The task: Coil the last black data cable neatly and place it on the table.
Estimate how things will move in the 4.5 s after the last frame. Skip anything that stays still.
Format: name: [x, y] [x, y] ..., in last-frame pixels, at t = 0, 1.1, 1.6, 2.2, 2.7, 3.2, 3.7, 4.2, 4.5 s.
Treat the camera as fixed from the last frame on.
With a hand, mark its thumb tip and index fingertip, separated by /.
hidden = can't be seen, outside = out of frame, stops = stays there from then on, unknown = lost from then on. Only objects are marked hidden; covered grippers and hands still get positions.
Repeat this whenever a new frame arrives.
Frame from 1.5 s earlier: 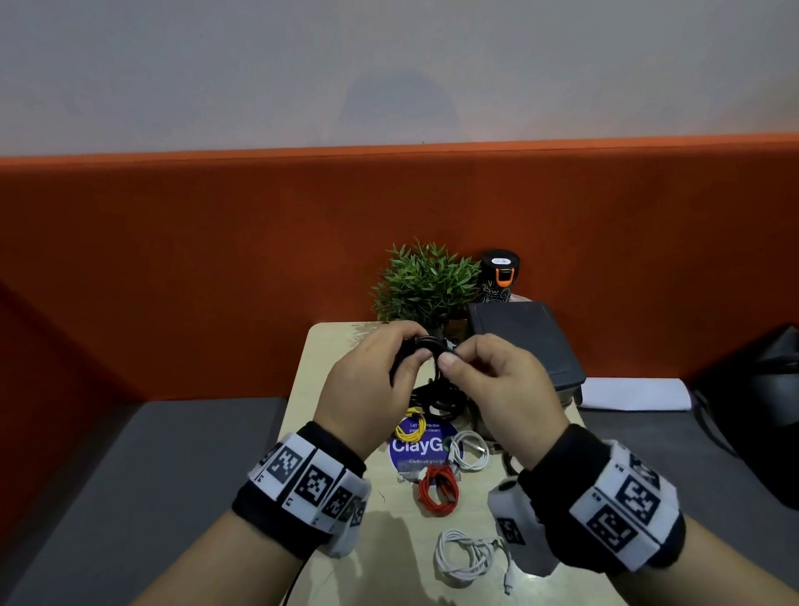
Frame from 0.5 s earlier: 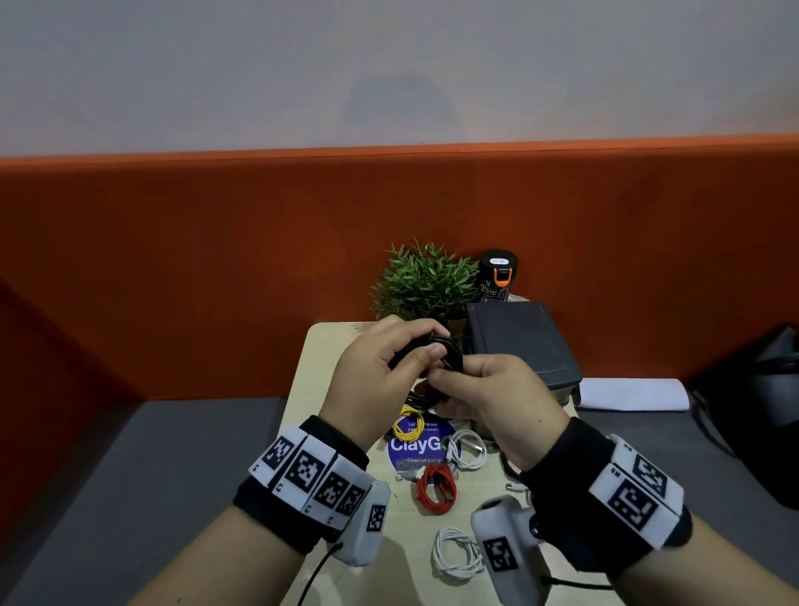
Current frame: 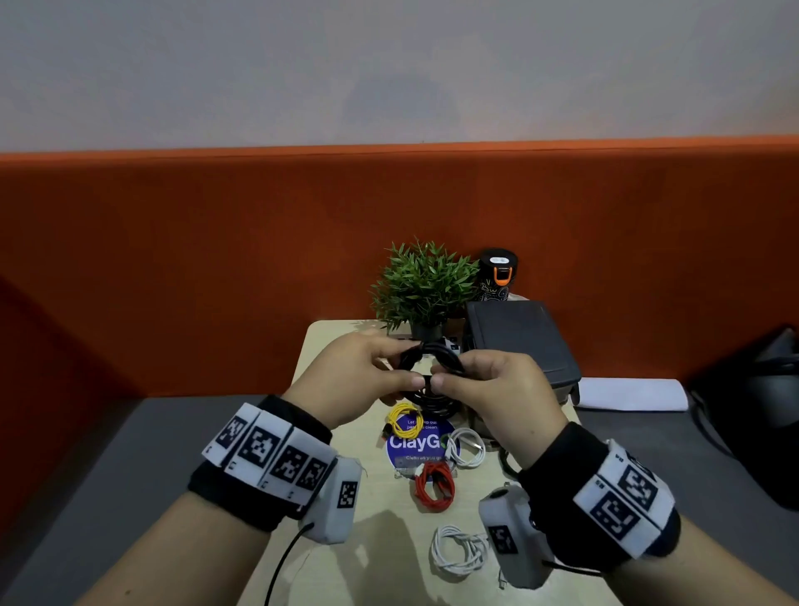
black data cable: [432, 374] [433, 373] [429, 371] [433, 377] [436, 378] [427, 377] [424, 388] [426, 394] [433, 394]
left hand: [426, 376]/[438, 353] [426, 399]/[425, 351] [421, 393]/[409, 354] [413, 392]/[426, 364] [442, 398]/[437, 370] [423, 371]/[416, 356] [408, 388]/[432, 369] [410, 372]/[433, 362] [424, 368]/[441, 354]
right hand: [434, 380]/[432, 377] [433, 377]/[429, 375] [440, 372]/[447, 372] [444, 376]/[442, 379] [447, 385]/[451, 376] [435, 373]/[429, 357] [433, 384]/[431, 390] [420, 408]/[420, 412] [424, 417]/[426, 415]

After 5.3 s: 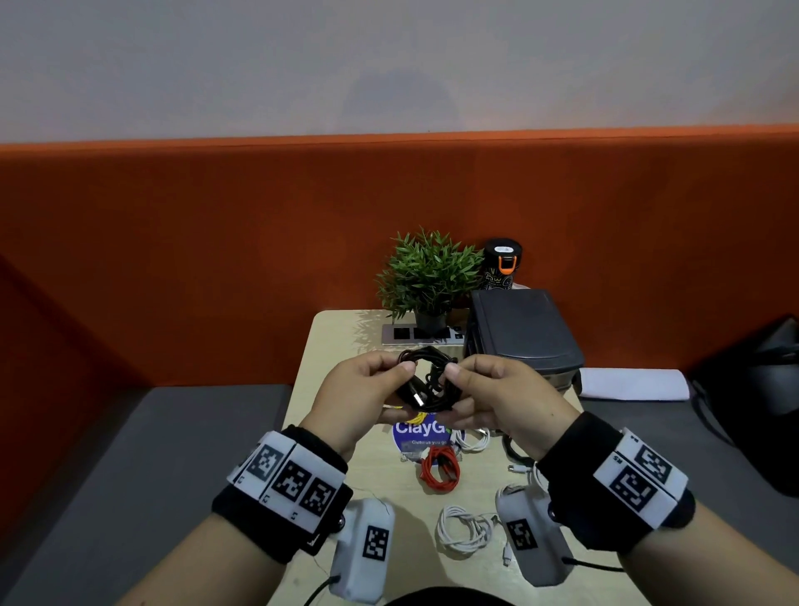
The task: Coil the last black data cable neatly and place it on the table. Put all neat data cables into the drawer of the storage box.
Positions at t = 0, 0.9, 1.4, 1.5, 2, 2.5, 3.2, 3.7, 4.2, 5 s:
black data cable: [428, 379] [420, 364] [428, 354] [427, 354] [437, 351] [421, 373] [380, 462] [382, 453] stops
clear plastic drawer: hidden hidden hidden hidden hidden [530, 376] [530, 376] [530, 380] [548, 401] [567, 418]
left hand: [412, 364]/[417, 370] [414, 364]/[412, 357] [413, 347]/[419, 366] [410, 348]/[415, 366] [422, 342]/[422, 359] [422, 388]/[426, 371] [373, 464]/[367, 459] [366, 433]/[360, 433] [440, 415]/[452, 410] [440, 407]/[452, 395]
right hand: [444, 370]/[440, 383] [428, 380]/[432, 364] [435, 362]/[435, 349] [442, 362]/[433, 348] [423, 383]/[432, 348] [428, 382]/[443, 366] [552, 428]/[535, 381] [556, 436]/[538, 403] [573, 487]/[544, 455] [589, 505]/[564, 482]

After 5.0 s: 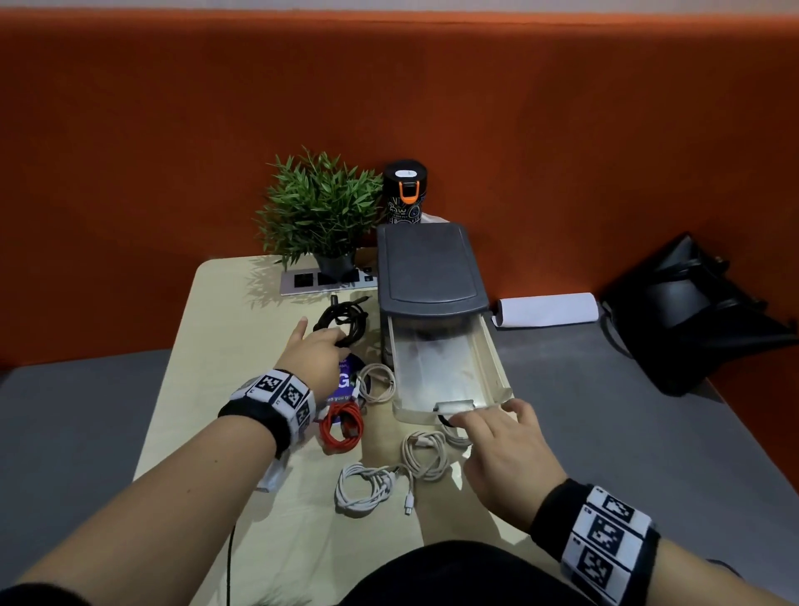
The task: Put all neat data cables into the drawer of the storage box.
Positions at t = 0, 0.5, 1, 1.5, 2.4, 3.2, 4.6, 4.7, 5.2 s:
black data cable: [261, 425] [261, 425] [261, 425] [261, 425] [286, 421] [288, 377] [431, 358] [433, 361] [427, 368]
thick black coiled cable: [342, 322] [425, 339] [441, 342] [437, 336] [428, 326] stops
small black coiled cable: [428, 393] [428, 393] [428, 393] [428, 393] [428, 393] [416, 402] [466, 365] [460, 372] [449, 355]
clear plastic drawer: [447, 371] [464, 393] [465, 386] [461, 380] [440, 353] [445, 363] stops
left hand: [337, 362]/[353, 346] [370, 402]/[416, 398] [415, 368]/[419, 364] [430, 360]/[442, 350] [290, 421]/[283, 405] [280, 389]/[281, 383] [401, 386]/[411, 387] [411, 377]/[414, 384] [417, 374]/[411, 380]
right hand: [480, 452]/[457, 430] [481, 478]/[464, 453] [483, 471]/[463, 446] [472, 454]/[456, 438] [467, 412]/[449, 387] [429, 408]/[427, 407] [484, 387]/[482, 383] [480, 386]/[476, 388] [475, 366]/[473, 370]

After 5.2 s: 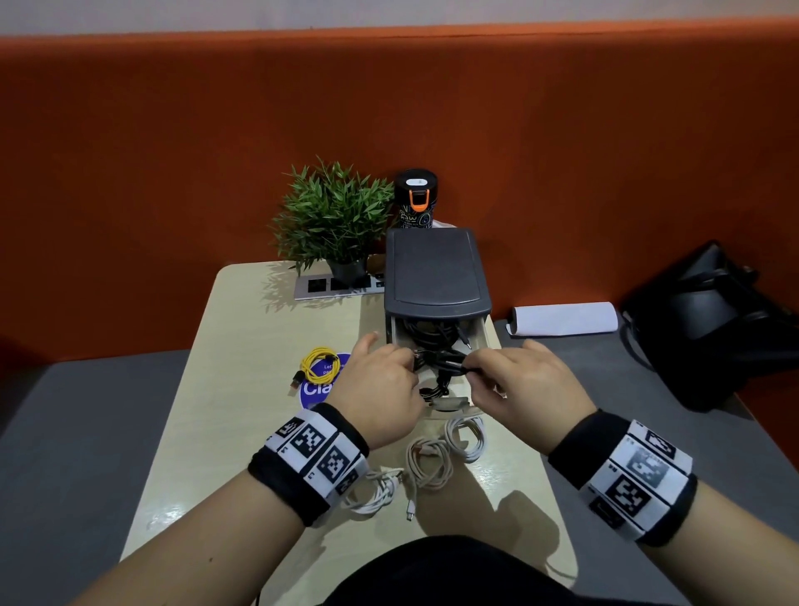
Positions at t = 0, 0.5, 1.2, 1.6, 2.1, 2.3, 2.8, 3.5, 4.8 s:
small white coiled cable: [379, 388] [379, 388] [379, 388] [379, 388] [379, 388] [379, 388] [379, 388] [381, 391] [437, 380]
white coiled cable: [464, 437] [464, 437] [464, 437] [464, 437] [464, 437] [464, 437] [464, 437] [462, 435] [468, 403]
clear plastic drawer: [443, 372] [443, 372] [441, 364] [434, 333] stops
clear plastic drawer: hidden hidden hidden [424, 347] [424, 347] [435, 348] [438, 362] [438, 390] [438, 390]
left hand: [419, 379]/[414, 385] [429, 402]/[431, 380] [377, 345]/[409, 291] [372, 339]/[413, 293] [373, 333]/[414, 293] [373, 333]/[413, 296] [362, 338]/[412, 300] [350, 383]/[371, 374] [428, 389]/[423, 389]
right hand: [475, 372]/[474, 377] [493, 412]/[492, 409] [470, 406]/[454, 381] [453, 335]/[451, 290] [453, 347]/[442, 337] [448, 382]/[438, 347] [459, 409]/[442, 378] [473, 449]/[454, 424] [479, 428]/[480, 426]

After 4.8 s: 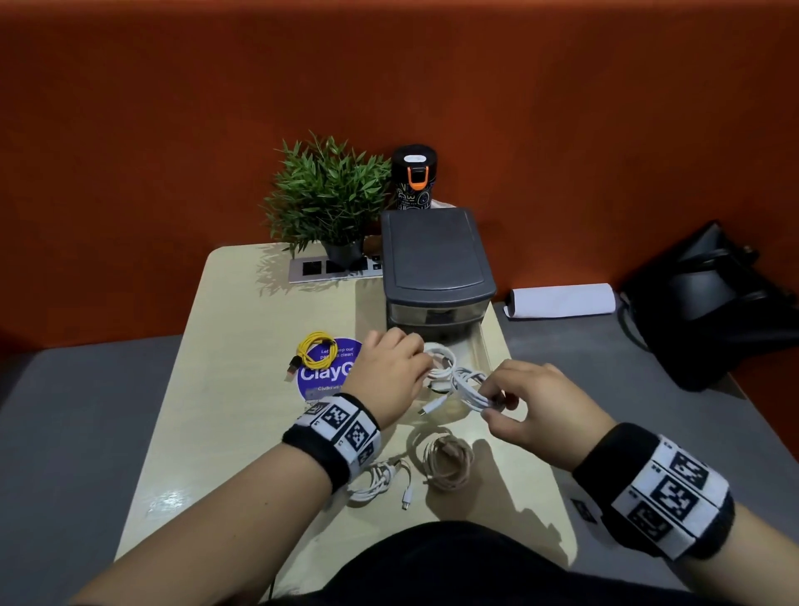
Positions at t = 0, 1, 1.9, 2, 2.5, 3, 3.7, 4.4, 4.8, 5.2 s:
small white coiled cable: [438, 365] [433, 357] [434, 339] [434, 339] [434, 339] [434, 339] [434, 339] hidden hidden hidden
white coiled cable: [471, 387] [465, 365] [447, 344] [447, 343] [447, 337] [454, 339] [454, 339] hidden hidden hidden
white cable with loose plug: [373, 482] [373, 482] [373, 482] [373, 482] [373, 482] [386, 473] [389, 405] [437, 343] [438, 356] [435, 363]
beige coiled cable: [447, 461] [447, 461] [447, 461] [447, 461] [447, 461] [443, 459] [434, 435] [456, 351] [459, 359] [455, 363]
left hand: [428, 374]/[423, 373] [431, 354]/[431, 354] [404, 377]/[396, 324] [407, 376]/[406, 331] [407, 354]/[403, 337] [380, 487]/[368, 472] [377, 399]/[375, 399] [415, 364]/[435, 354] [422, 376]/[427, 374] [429, 375]/[430, 369]
right hand: [482, 413]/[483, 411] [470, 384]/[477, 385] [469, 341]/[454, 345] [469, 341]/[455, 344] [474, 341]/[454, 329] [466, 498]/[458, 477] [439, 453]/[439, 440] [450, 377]/[454, 377] [471, 351]/[466, 343] [458, 348]/[449, 346]

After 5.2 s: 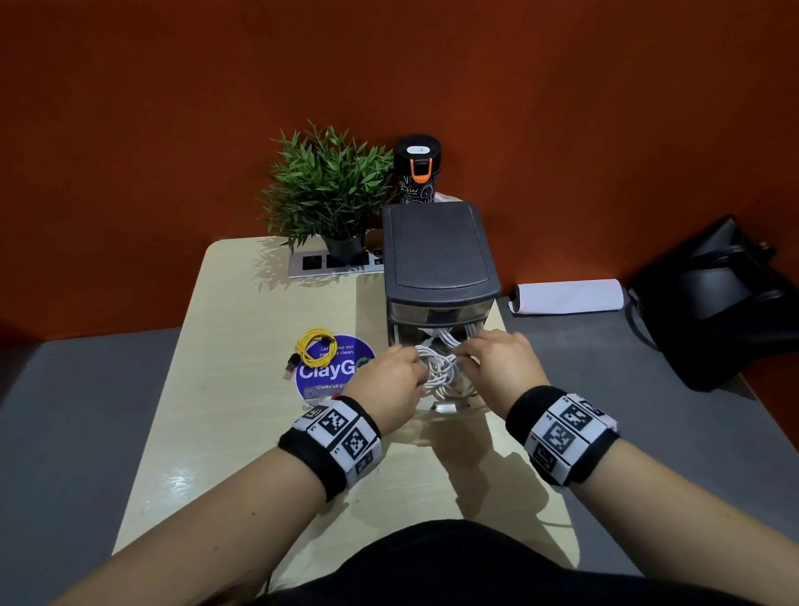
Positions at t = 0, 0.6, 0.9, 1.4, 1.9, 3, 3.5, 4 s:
red coiled cable: [326, 419] [326, 419] [326, 419] [326, 419] [326, 419] [312, 442] [322, 432] [327, 420]
yellow coiled cable: [316, 347] [316, 347] [316, 347] [316, 347] [316, 347] [313, 350] [311, 348] [350, 372]
clear plastic drawer: [444, 376] [444, 375] [447, 350] [438, 332] stops
clear plastic drawer: hidden hidden hidden [435, 350] [434, 349] [428, 387] stops
left hand: [430, 377]/[431, 370] [405, 334]/[422, 275] [392, 325]/[420, 272] [386, 319]/[420, 272] [376, 320]/[419, 274] [297, 382]/[309, 353] [315, 375]/[313, 351] [344, 376]/[341, 380]
right hand: [461, 349]/[451, 347] [460, 413]/[462, 334] [470, 363]/[485, 349] [463, 325]/[480, 349] [444, 384]/[435, 351] [382, 457]/[338, 423] [368, 456]/[345, 429] [398, 416]/[381, 398]

